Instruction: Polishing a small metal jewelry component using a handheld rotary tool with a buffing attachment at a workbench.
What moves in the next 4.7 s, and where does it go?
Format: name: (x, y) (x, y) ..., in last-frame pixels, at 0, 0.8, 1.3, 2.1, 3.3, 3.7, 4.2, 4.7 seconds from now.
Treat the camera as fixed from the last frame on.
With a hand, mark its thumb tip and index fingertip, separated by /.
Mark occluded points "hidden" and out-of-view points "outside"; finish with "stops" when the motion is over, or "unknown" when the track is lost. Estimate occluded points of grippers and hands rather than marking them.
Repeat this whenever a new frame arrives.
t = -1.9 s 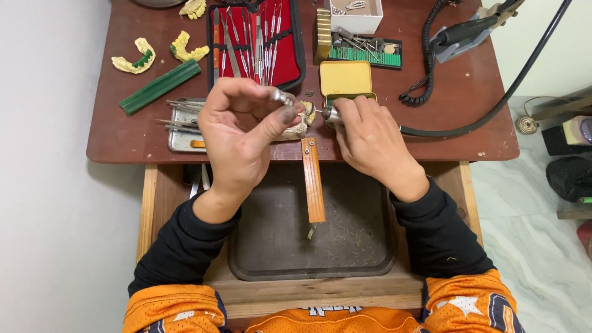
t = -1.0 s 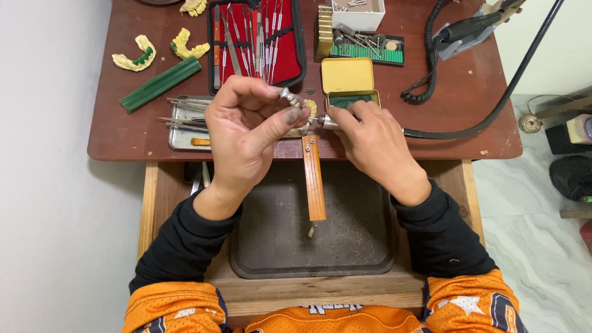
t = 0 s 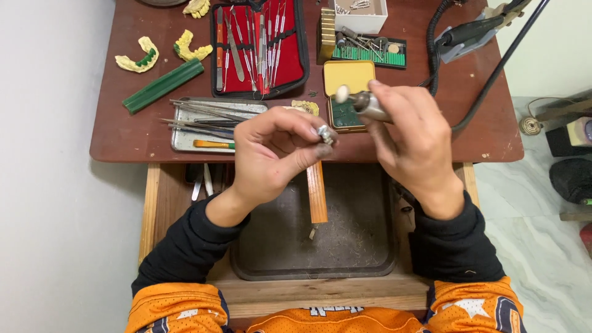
small silver dental grill: (325, 135) (359, 197) (360, 200) (360, 201) (362, 207) stops
rotary handpiece with white buffing wheel: (387, 110) (403, 177) (403, 179) (401, 177) (403, 180) (401, 181) (400, 179) (403, 184)
left hand: (326, 151)/(313, 140) (362, 208)/(348, 196) (365, 207)/(353, 202) (367, 207)/(355, 204) (366, 210)/(353, 205) (365, 208)/(353, 205) (365, 207)/(353, 206) (364, 212)/(352, 211)
right hand: (364, 111)/(375, 84) (339, 226)/(383, 174) (343, 229)/(388, 176) (346, 234)/(388, 174) (350, 222)/(389, 179) (353, 223)/(389, 179) (344, 231)/(388, 175) (363, 221)/(390, 180)

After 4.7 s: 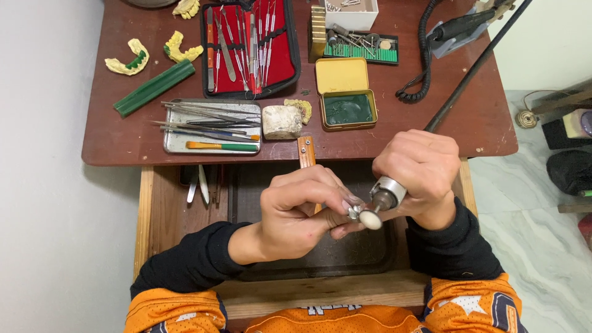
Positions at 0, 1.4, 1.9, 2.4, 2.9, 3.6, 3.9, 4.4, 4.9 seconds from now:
small silver dental grill: (354, 212) (355, 218) (353, 217) (353, 217) (353, 219) (355, 226) stops
left hand: (357, 212)/(345, 211) (357, 218)/(349, 213) (357, 217)/(348, 211) (359, 218)/(349, 212) (359, 221)/(351, 215) (360, 223)/(352, 222) (357, 226)/(349, 222) (355, 222)/(346, 219) (359, 221)/(347, 219)
right hand: (356, 221)/(383, 179) (352, 227)/(373, 180) (344, 226)/(372, 180) (348, 226)/(372, 182) (344, 232)/(372, 184) (357, 229)/(375, 182) (354, 228)/(373, 183) (347, 231)/(365, 187) (353, 228)/(371, 179)

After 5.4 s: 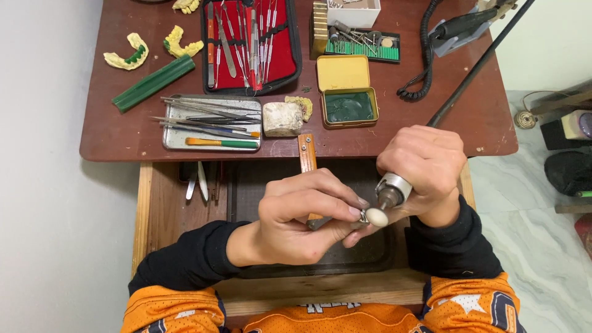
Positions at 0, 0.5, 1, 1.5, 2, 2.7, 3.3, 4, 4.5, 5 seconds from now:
left hand: (365, 217)/(354, 216) (365, 224)/(352, 217) (366, 224)/(353, 219) (360, 224)/(337, 222) (362, 225)/(336, 222) (362, 230)/(334, 224) (359, 225)/(330, 224) (365, 224)/(330, 223) (365, 227)/(328, 225) (359, 227)/(323, 226)
right hand: (358, 236)/(387, 176) (361, 231)/(386, 176) (363, 225)/(385, 175) (367, 222)/(386, 175) (367, 225)/(385, 174) stops

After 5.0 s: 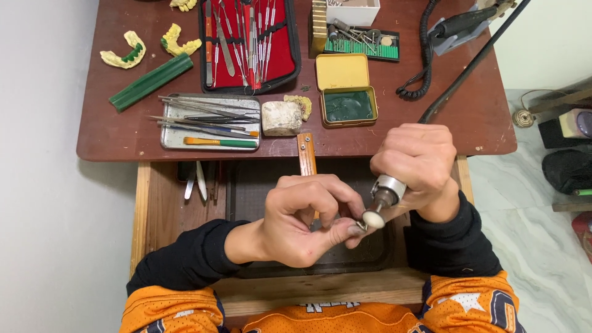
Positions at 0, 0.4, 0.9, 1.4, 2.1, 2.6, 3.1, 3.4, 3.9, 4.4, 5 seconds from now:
right hand: (367, 227)/(385, 176) (373, 229)/(384, 178) (375, 229)/(385, 176) (366, 229)/(378, 176) (370, 230)/(381, 177) (372, 230)/(383, 176) (371, 231)/(382, 176) (373, 216)/(377, 177) (373, 230)/(381, 175) (374, 221)/(381, 175) (370, 223)/(383, 178)

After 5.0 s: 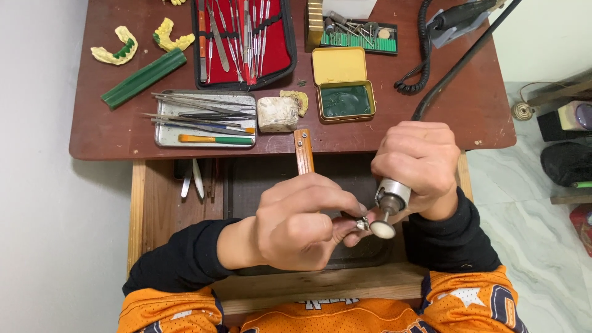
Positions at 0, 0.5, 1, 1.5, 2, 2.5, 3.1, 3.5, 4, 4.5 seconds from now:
left hand: (357, 221)/(327, 228) (359, 222)/(318, 235) (356, 221)/(319, 236) (360, 222)/(324, 228) (357, 217)/(317, 228) stops

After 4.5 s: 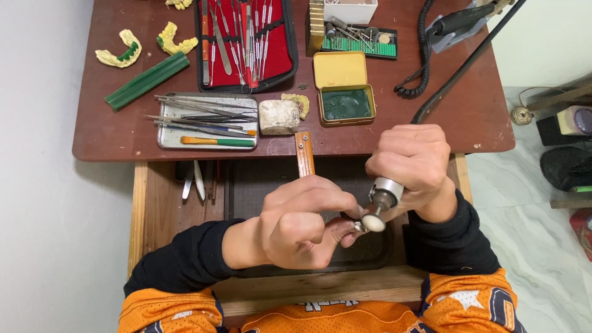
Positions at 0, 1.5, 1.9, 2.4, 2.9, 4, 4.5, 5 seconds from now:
small silver dental grill: (359, 226) (359, 223) (357, 222) (359, 221) (361, 227) (355, 206) (356, 193) (354, 183)
rotary handpiece with white buffing wheel: (392, 181) (392, 185) (393, 182) (395, 178) (392, 181) (416, 198) (412, 209) (415, 193)
left hand: (353, 216)/(316, 227) (354, 213)/(311, 227) (348, 212)/(310, 226) (351, 214)/(309, 222) (359, 222)/(314, 211) (350, 206)/(311, 204) (355, 203)/(330, 209) (348, 203)/(345, 172)
right hand: (367, 224)/(379, 177) (367, 217)/(378, 180) (366, 221)/(382, 177) (373, 227)/(382, 177) (368, 225)/(378, 177) (359, 214)/(377, 176) (362, 191)/(363, 176) (364, 239)/(375, 171)

